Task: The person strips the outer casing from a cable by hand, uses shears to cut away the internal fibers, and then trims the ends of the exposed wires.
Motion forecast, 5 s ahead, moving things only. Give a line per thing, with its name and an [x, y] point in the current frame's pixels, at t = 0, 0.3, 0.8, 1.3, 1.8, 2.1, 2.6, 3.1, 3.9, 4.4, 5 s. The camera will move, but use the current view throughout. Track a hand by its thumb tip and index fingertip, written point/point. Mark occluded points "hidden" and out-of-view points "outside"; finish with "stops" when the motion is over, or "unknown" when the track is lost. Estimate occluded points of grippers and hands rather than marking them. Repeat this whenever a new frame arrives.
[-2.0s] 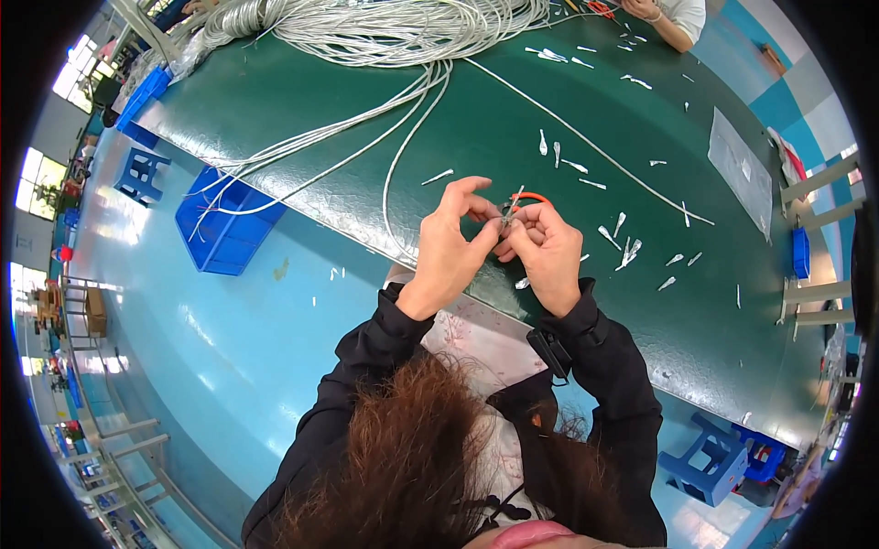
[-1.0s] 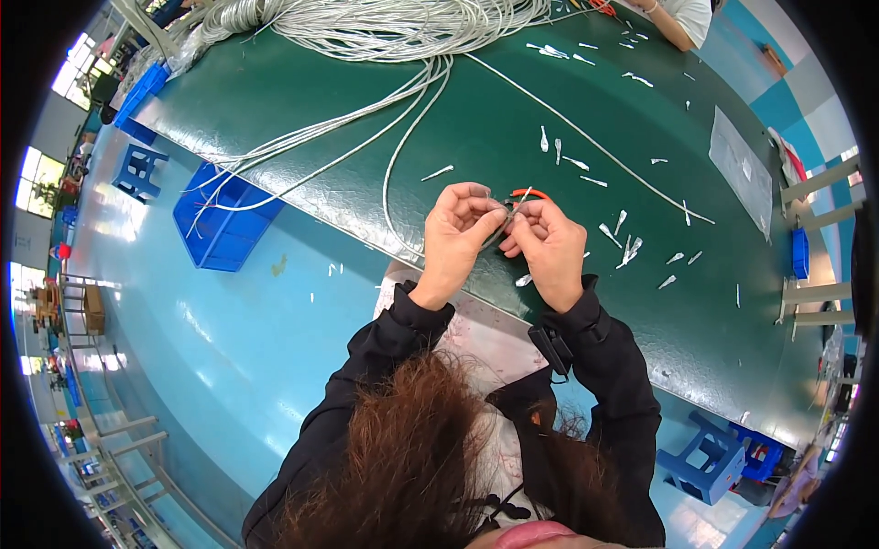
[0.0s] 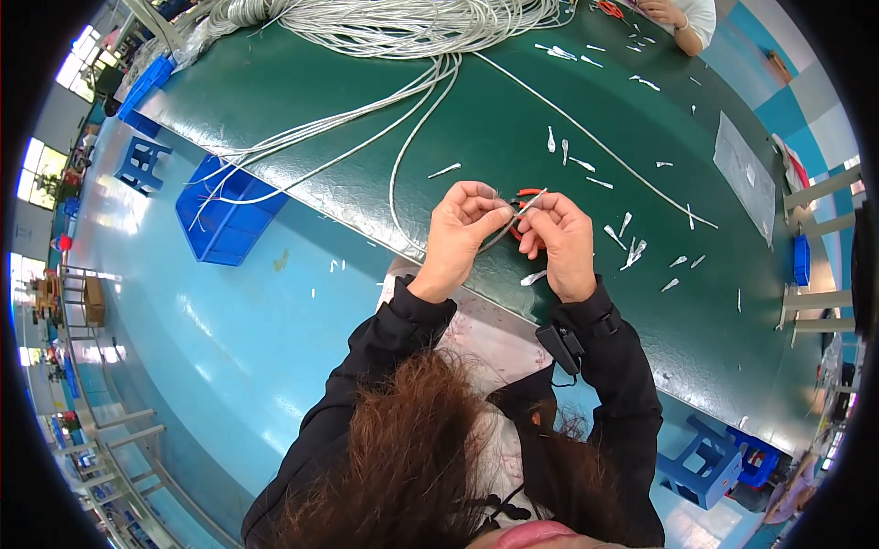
silver-grey cable: [391, 195] [391, 196] [389, 198] [396, 192] [383, 194] [384, 195] [377, 194] [383, 193] [392, 191] [416, 157] [414, 160]
orange-handled shears: [526, 206] [526, 206] [526, 206] [526, 206] [526, 206] [526, 206] [521, 210] [523, 205] [541, 217] [560, 228] [553, 246]
left hand: [504, 212]/[492, 193] [501, 211]/[490, 194] [495, 209]/[483, 193] [503, 217]/[500, 198] [499, 227]/[501, 219] [489, 218]/[494, 210] [469, 209]/[475, 201] unknown
right hand: [532, 210]/[525, 208] [526, 216]/[522, 219] [545, 200]/[537, 203] [505, 228]/[499, 223] [513, 217]/[509, 217] [530, 203]/[526, 209] [520, 246]/[533, 220] [529, 235]/[535, 217] [536, 218]/[522, 210] [506, 203]/[494, 204] [498, 214]/[482, 215]

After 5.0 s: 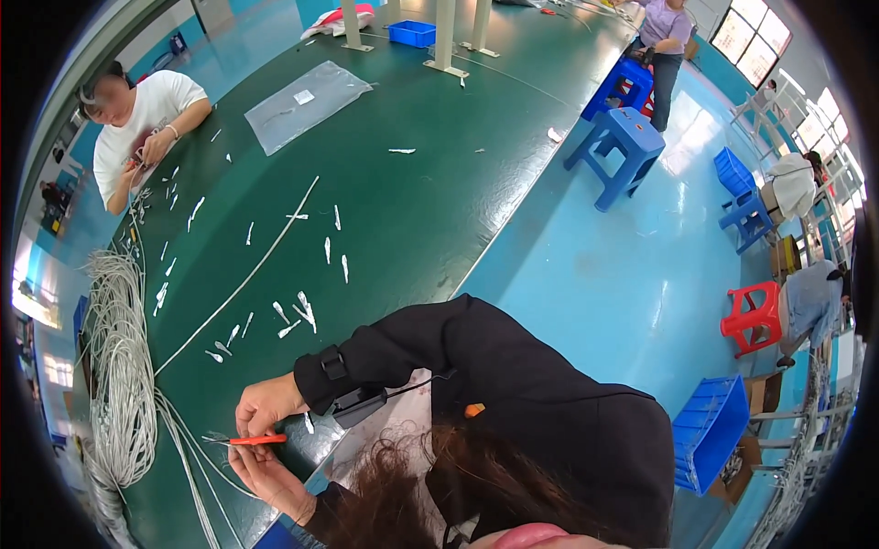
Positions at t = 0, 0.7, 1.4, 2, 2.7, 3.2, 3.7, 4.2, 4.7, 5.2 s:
silver-grey cable: [220, 472] [217, 479] [237, 511] stops
orange-handled shears: [254, 439] [224, 413] [230, 441] [237, 440] [241, 439] [244, 438] [255, 436] [258, 436] [252, 425] [254, 415]
left hand: [234, 450]/[232, 438] [247, 449]/[244, 441] [260, 456]/[259, 446] [266, 454]/[265, 445] [265, 457]/[267, 448] [262, 455]/[268, 450] [264, 460]/[267, 453] [265, 459]/[268, 453] [258, 452]/[257, 444] [256, 451]/[253, 449]
right hand: [251, 441]/[255, 448] [248, 416]/[238, 404] [270, 401]/[235, 401] [278, 404]/[244, 403] unknown

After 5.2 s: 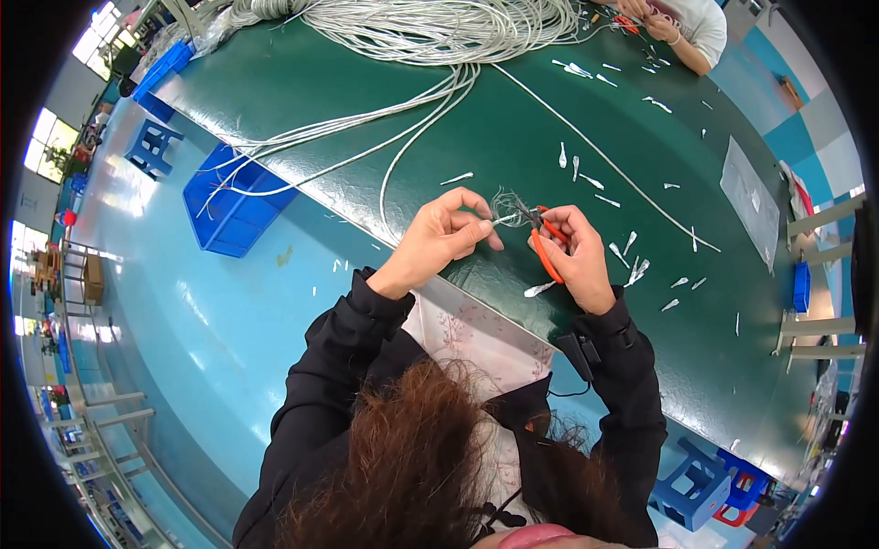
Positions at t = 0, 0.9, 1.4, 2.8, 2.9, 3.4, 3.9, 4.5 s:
silver-grey cable: [382, 189] [377, 189] [378, 189] [383, 193] [400, 192] [423, 192] [446, 183] [434, 185]
orange-handled shears: [541, 228] [544, 225] [541, 228] [555, 212] [570, 214] stops
left hand: [490, 226]/[487, 220] [486, 226]/[487, 225] [484, 227]/[485, 230] [492, 216]/[496, 214] [507, 223]/[511, 224] [514, 231]/[520, 228] [512, 232]/[516, 230] [498, 217]/[498, 203]
right hand: [535, 242]/[543, 222] [550, 244]/[559, 218] [547, 247]/[557, 219] [548, 229]/[557, 212] [527, 236]/[529, 228] [542, 223]/[535, 226] [541, 219]/[534, 227] [528, 237]/[522, 236]

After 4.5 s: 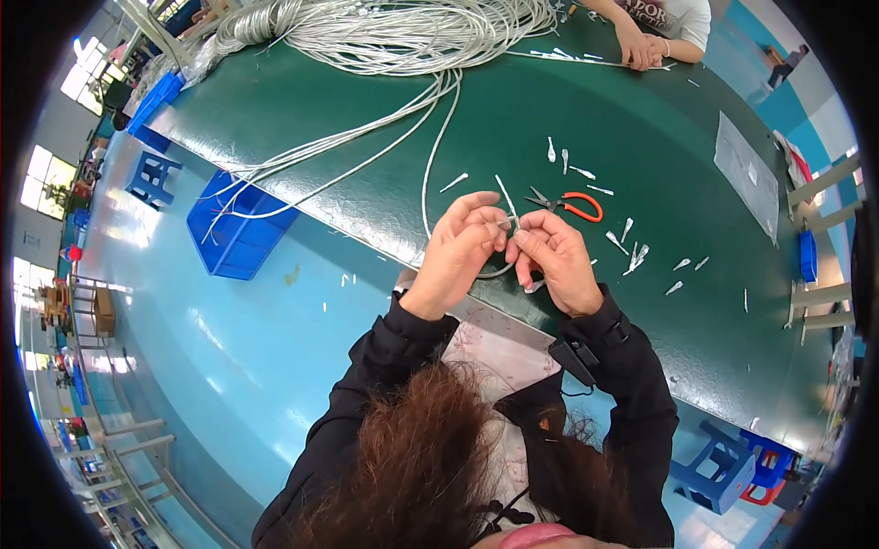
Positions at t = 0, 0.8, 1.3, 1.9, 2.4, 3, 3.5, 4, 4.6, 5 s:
left hand: [490, 217]/[489, 203] [482, 211]/[488, 202] [503, 232]/[502, 228] [492, 222]/[496, 195] [510, 240]/[509, 238] [508, 236]/[513, 225] [504, 231]/[500, 236] [513, 230]/[512, 234] [503, 252]/[510, 233] [509, 227]/[513, 231]
right hand: [522, 233]/[516, 234] [527, 229]/[517, 228] [526, 234]/[517, 235] [527, 230]/[521, 230] [524, 237]/[523, 240] [522, 240]/[520, 240] [522, 241]/[519, 236] [521, 240]/[516, 241] [523, 235]/[515, 251] [519, 241]/[512, 244]

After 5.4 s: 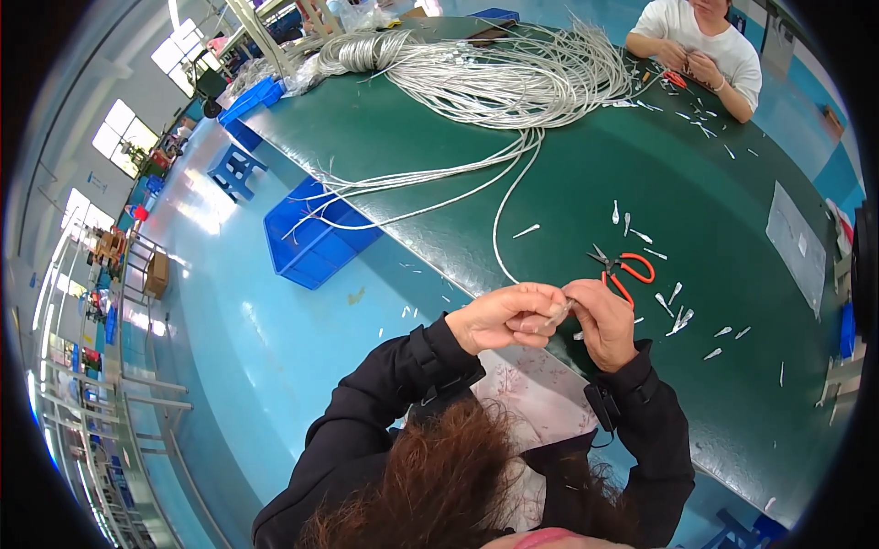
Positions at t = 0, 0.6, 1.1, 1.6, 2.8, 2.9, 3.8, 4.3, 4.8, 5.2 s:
silver-grey cable: [494, 236] [507, 232] [498, 243] [487, 238] [494, 253] [492, 252] [498, 245] [499, 257] [488, 257] [503, 254]
left hand: [554, 300]/[555, 307] [560, 282]/[563, 263] [566, 289]/[566, 287] [564, 322]/[553, 330] [563, 294]/[564, 276] [561, 291]/[562, 282] [543, 274]/[540, 278] [579, 286]/[576, 275] [577, 301]/[567, 318] [551, 310]/[539, 324]
right hand: [576, 296]/[571, 290] [584, 280]/[573, 291] [586, 293]/[584, 283] [580, 303]/[574, 290] [579, 295]/[572, 298] [581, 295]/[576, 292] [590, 289]/[587, 283] [591, 286]/[586, 283] [596, 296]/[588, 282] [614, 285]/[608, 268]

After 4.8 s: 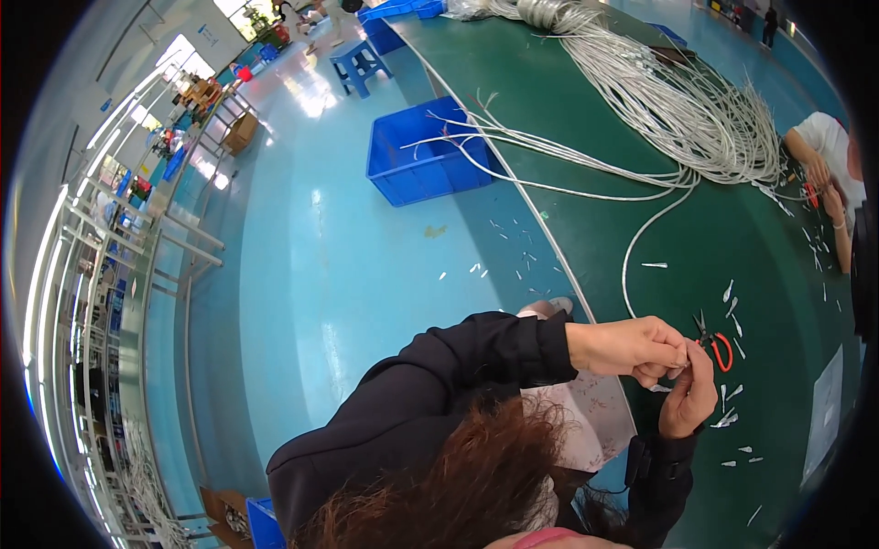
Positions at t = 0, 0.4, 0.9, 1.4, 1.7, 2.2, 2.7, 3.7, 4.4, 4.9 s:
silver-grey cable: [624, 274] [629, 276] [638, 255] [644, 258] [645, 257] [649, 258] [650, 257] [634, 251] [638, 257] [622, 242]
left hand: [679, 362]/[665, 372] [653, 356]/[637, 364] [674, 323]/[684, 308] [677, 338]/[680, 331] [682, 340]/[683, 333] [674, 333]/[679, 324] [669, 335]/[670, 334] [667, 346]/[670, 337] [674, 331]/[673, 339] [664, 313]/[661, 322]
right hand: [688, 363]/[691, 347] [704, 361]/[708, 343] [691, 346]/[682, 341] [677, 352]/[678, 350] [681, 351]/[684, 351] [679, 349]/[682, 348] [666, 352]/[655, 353] [706, 341]/[700, 336] [696, 345]/[687, 338] [713, 358]/[720, 351]

